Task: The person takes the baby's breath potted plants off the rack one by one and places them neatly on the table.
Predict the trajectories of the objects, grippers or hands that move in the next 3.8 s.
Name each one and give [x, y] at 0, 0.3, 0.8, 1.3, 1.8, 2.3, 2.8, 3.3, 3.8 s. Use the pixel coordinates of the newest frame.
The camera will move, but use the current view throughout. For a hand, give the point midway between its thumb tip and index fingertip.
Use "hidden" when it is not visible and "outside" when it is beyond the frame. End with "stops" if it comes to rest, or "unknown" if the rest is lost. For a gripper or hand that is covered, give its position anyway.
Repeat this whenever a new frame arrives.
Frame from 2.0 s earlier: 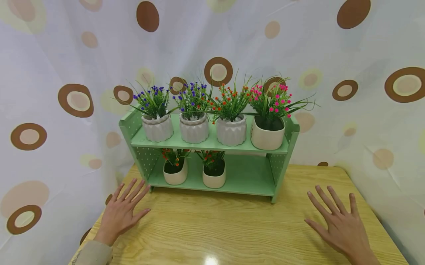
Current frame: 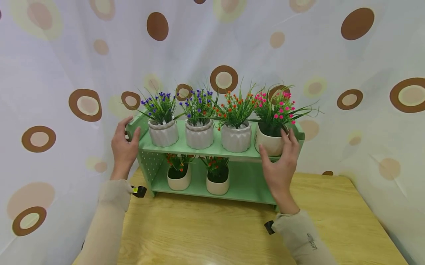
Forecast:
cream pot with pink flowers: [273, 130] [272, 129] [272, 130] [275, 133] [280, 144] [306, 162] [341, 163] [337, 163] [324, 171]
right hand: [273, 137] [273, 137] [273, 139] [276, 145] [285, 160] [312, 183] [345, 184] [342, 181] [327, 185]

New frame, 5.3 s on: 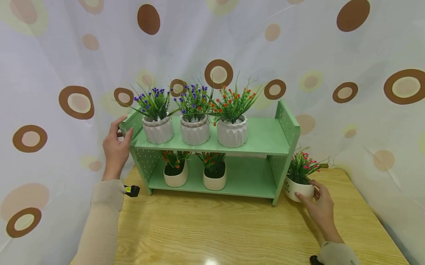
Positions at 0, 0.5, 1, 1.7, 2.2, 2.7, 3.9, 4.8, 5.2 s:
white ribbed pot with orange flowers: [232, 120] [232, 120] [232, 120] [232, 120] [232, 120] [232, 120] [232, 120] [237, 123] [244, 127]
right hand: [305, 185] [306, 185] [305, 187] [305, 189] [312, 191] [280, 167] [240, 126] [245, 129] [252, 133]

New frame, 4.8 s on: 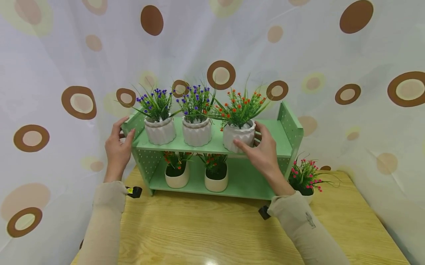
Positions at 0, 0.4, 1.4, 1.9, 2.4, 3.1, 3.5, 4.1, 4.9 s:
white ribbed pot with orange flowers: [239, 124] [246, 128] [271, 153] [285, 176] [311, 185] [346, 182] [350, 182] [346, 181] [342, 186]
right hand: [247, 131] [255, 134] [279, 160] [293, 182] [314, 192] [348, 189] [353, 188] [348, 187] [345, 189]

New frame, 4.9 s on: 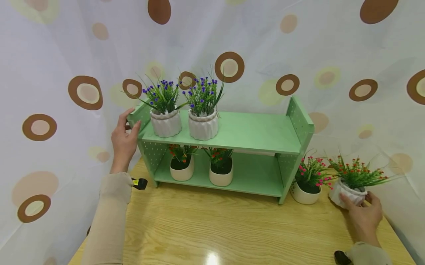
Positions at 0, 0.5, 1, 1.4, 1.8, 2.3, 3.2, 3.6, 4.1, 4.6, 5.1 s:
white ribbed pot with purple flowers: [203, 112] [203, 112] [203, 112] [203, 112] [203, 112] [203, 112] [203, 112] [203, 113] [203, 112] [205, 114] [215, 117]
right hand: [354, 189] [351, 189] [351, 192] [351, 191] [357, 195] [330, 179] [218, 120] [212, 118] [213, 118] [215, 119] [225, 123]

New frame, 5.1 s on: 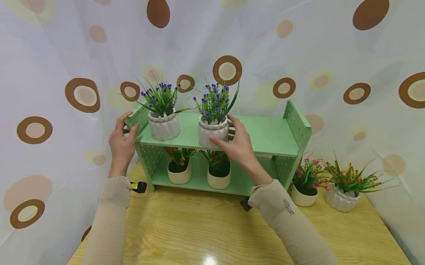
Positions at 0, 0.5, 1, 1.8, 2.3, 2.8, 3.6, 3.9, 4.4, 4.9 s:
white ribbed pot with purple flowers: [214, 120] [214, 120] [216, 119] [242, 127] [288, 158] [312, 181] [331, 210] [327, 216] [324, 218] [322, 218]
right hand: [223, 125] [222, 125] [223, 125] [248, 135] [286, 169] [312, 187] [334, 214] [331, 218] [329, 221] [326, 221]

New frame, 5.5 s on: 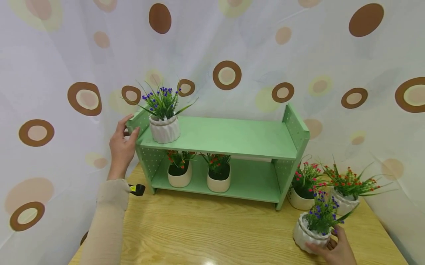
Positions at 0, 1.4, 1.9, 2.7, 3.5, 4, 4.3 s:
right hand: [320, 225] [320, 229] [340, 219] [278, 165] [187, 124] [174, 124] [173, 125]

